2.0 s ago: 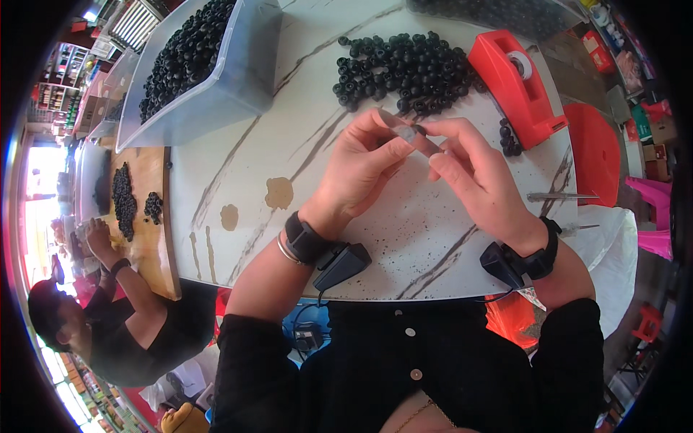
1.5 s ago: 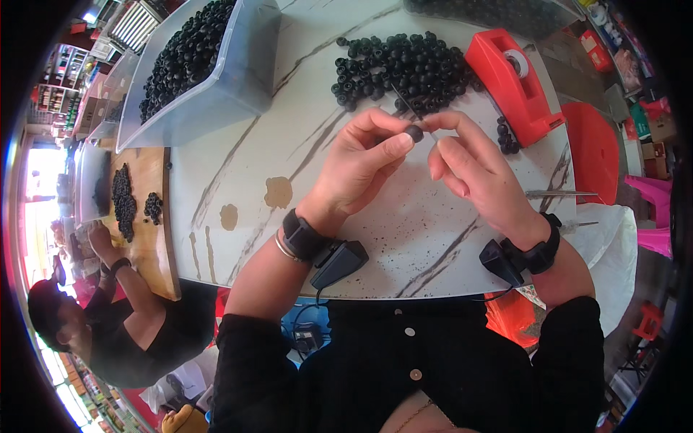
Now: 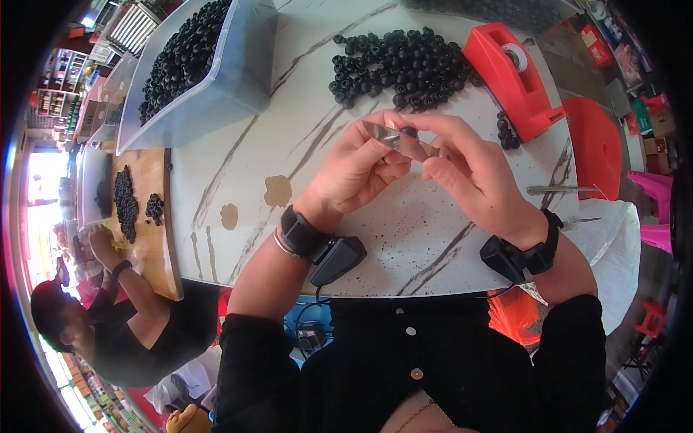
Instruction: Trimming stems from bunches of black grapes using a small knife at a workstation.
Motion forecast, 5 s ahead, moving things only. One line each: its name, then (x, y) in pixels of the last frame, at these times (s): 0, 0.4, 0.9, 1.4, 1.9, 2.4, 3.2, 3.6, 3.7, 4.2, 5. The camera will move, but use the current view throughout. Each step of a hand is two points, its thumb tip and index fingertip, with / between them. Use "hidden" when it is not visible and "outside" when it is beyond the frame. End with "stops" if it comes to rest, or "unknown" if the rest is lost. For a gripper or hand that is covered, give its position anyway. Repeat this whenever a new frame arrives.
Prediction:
small knife: (409, 146) (410, 148) (413, 135) (433, 104) (459, 84) (458, 85) (413, 131) (413, 138) (412, 133) (425, 110) (456, 82)
black grape: (408, 134) (410, 136) (408, 147) (421, 156) hidden hidden hidden hidden hidden hidden hidden
black grape: hidden hidden hidden hidden hidden (412, 107) (413, 128) (416, 132) (418, 135) (425, 147) hidden
left hand: (390, 131)/(406, 124) (391, 132)/(404, 130) (390, 126)/(412, 137) (403, 140)/(423, 152) (391, 87)/(389, 97) (407, 109)/(407, 107) (406, 137)/(399, 125) (408, 141)/(399, 132) (407, 143)/(401, 131) (420, 155)/(418, 140) (421, 101)/(409, 98)
right hand: (429, 164)/(415, 119) (430, 166)/(416, 122) (433, 157)/(419, 127) (435, 148)/(424, 119) (457, 114)/(441, 100) (455, 117)/(441, 103) (436, 150)/(421, 125) (435, 156)/(425, 135) (435, 156)/(426, 137) (435, 142)/(423, 132) (457, 115)/(442, 111)

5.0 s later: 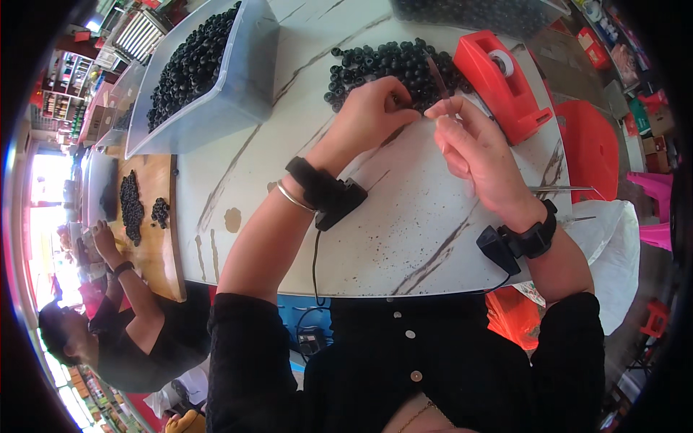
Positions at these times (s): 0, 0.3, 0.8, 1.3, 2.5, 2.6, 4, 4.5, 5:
small knife: (442, 89) (440, 90) (429, 104) (428, 102) (417, 125) (418, 125) (404, 135) (398, 146) (399, 144)
black grape: hidden (414, 115) (414, 144) (415, 144) (406, 127) (407, 127) (403, 126) (401, 135) (402, 137)
left hand: (413, 109)/(402, 106) (411, 123)/(403, 115) (403, 145)/(418, 124) (405, 147)/(413, 130) (395, 133)/(400, 121) (396, 133)/(401, 121) (387, 128)/(406, 121) (388, 126)/(407, 130) (383, 119)/(407, 141)
right hand: (444, 120)/(431, 117) (443, 119)/(431, 118) (425, 145)/(426, 131) (429, 145)/(425, 133) (434, 139)/(415, 129) (435, 135)/(415, 128) (428, 153)/(410, 116) (421, 164)/(404, 121) (418, 162)/(404, 125)

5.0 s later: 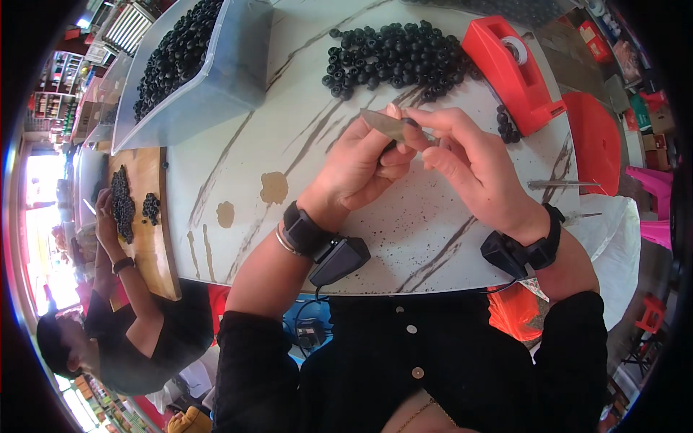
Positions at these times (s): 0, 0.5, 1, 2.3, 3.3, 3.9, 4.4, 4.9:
small knife: (408, 133) (424, 96) (473, 65) (447, 85) (418, 120) (415, 130) (427, 118) (428, 102)
black grape: (410, 124) (414, 131) (402, 103) hidden hidden hidden hidden hidden
black grape: hidden hidden hidden (417, 117) (419, 121) (418, 124) (422, 133) (421, 136)
left hand: (390, 104)/(415, 129) (398, 108)/(416, 135) (389, 81)/(408, 90) (408, 119)/(418, 107) (411, 126)/(406, 114) (409, 130)/(400, 123) (412, 137)/(411, 128) (411, 142)/(412, 133)
right hand: (429, 153)/(414, 112) (442, 134)/(429, 105) (468, 95)/(458, 75) (448, 117)/(438, 102) (437, 142)/(431, 120) (436, 148)/(427, 129) (443, 127)/(423, 120) (436, 138)/(422, 124)

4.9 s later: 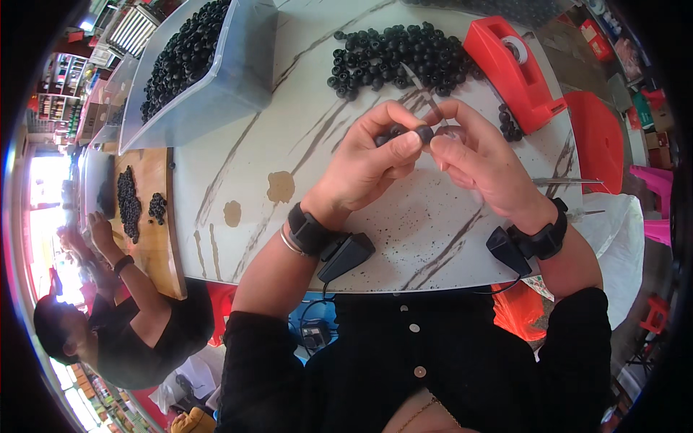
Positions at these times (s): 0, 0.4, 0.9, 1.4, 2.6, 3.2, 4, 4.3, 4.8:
small knife: (430, 101) (417, 130) (411, 139) (411, 139) (443, 91) (454, 81) stops
black grape: (423, 134) (413, 120) (412, 127) (413, 130) hidden hidden hidden hidden hidden
handful of black grapes: (351, 68) (351, 68) (351, 68) (351, 68) (351, 68) (351, 68) (384, 125) stops
left hand: (414, 140)/(415, 131) (397, 123)/(409, 112) (397, 123)/(415, 119) (400, 124)/(413, 123) (148, 15)/(159, 13) (357, 62)/(355, 40) (383, 109)/(378, 76) (358, 38)/(353, 21) (383, 98)/(386, 70)
right hand: (438, 136)/(425, 123) (441, 147)/(417, 110) (431, 160)/(415, 115) (431, 158)/(417, 119) (445, 126)/(432, 107) (456, 114)/(441, 100) (455, 117)/(439, 105) stops

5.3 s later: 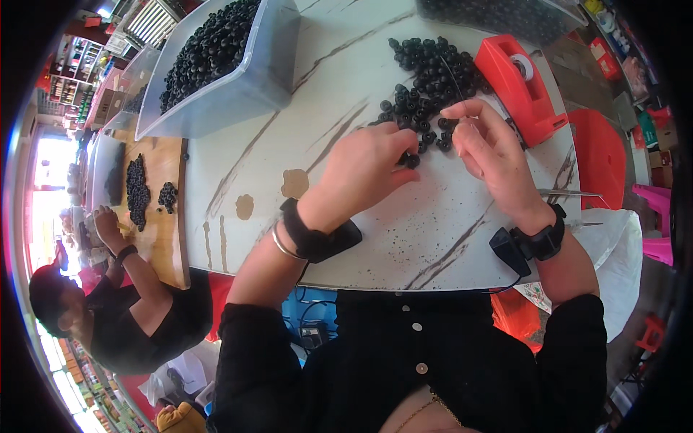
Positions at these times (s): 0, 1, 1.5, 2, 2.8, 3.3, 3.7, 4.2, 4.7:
small knife: (461, 97) (427, 129) (422, 139) (427, 131) (449, 107) (447, 109) (437, 129) (422, 141) (425, 130)
black grape: (412, 160) (416, 136) (419, 138) (421, 141) hidden hidden hidden hidden hidden
black grape: hidden hidden hidden hidden hidden (406, 156) (417, 138) stops
left hand: (413, 178)/(410, 156) (408, 143)/(408, 122) (416, 148)/(409, 141) (416, 151)/(411, 140) (396, 141)/(404, 123) (407, 167)/(405, 149) (415, 143)/(416, 130) (416, 143)/(406, 138) (415, 143)/(410, 138)
right hand: (461, 125)/(447, 114) (450, 151)/(433, 137) (441, 163)/(433, 135) (449, 154)/(434, 138) (452, 144)/(437, 129) (450, 144)/(435, 131) (458, 137)/(434, 133) (442, 161)/(431, 135) (448, 155)/(433, 139)

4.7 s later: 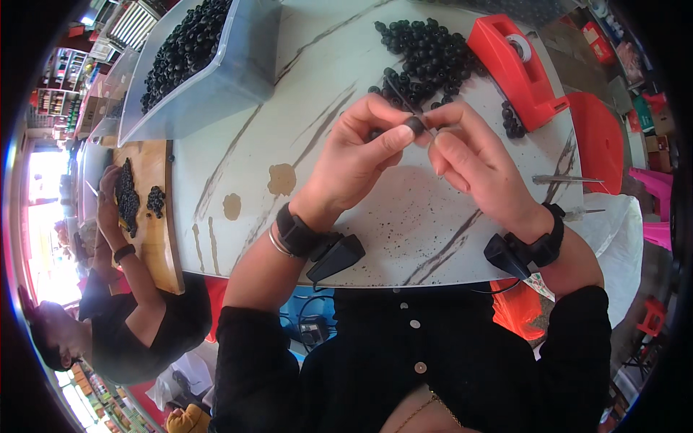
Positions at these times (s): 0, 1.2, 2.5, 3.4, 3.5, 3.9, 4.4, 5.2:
small knife: (418, 116) (436, 97) (420, 124) (430, 124) (430, 123) (433, 102) (440, 95) (447, 92)
black grape: hidden (381, 148) (411, 125) (414, 127) (415, 129) (424, 149) hidden hidden
black grape: hidden hidden hidden hidden hidden hidden (352, 123) (427, 142)
left hand: (407, 130)/(402, 125) (376, 152)/(369, 141) (402, 125)/(403, 114) (407, 136)/(403, 129) (409, 138)/(405, 130) (413, 155)/(412, 140) (355, 122)/(340, 122) (421, 148)/(432, 134)
right hand: (444, 142)/(427, 125) (442, 135)/(428, 130) (443, 137)/(423, 122) (444, 133)/(426, 127) (445, 132)/(427, 127) (439, 147)/(431, 135) (442, 133)/(431, 129) (435, 141)/(446, 129)

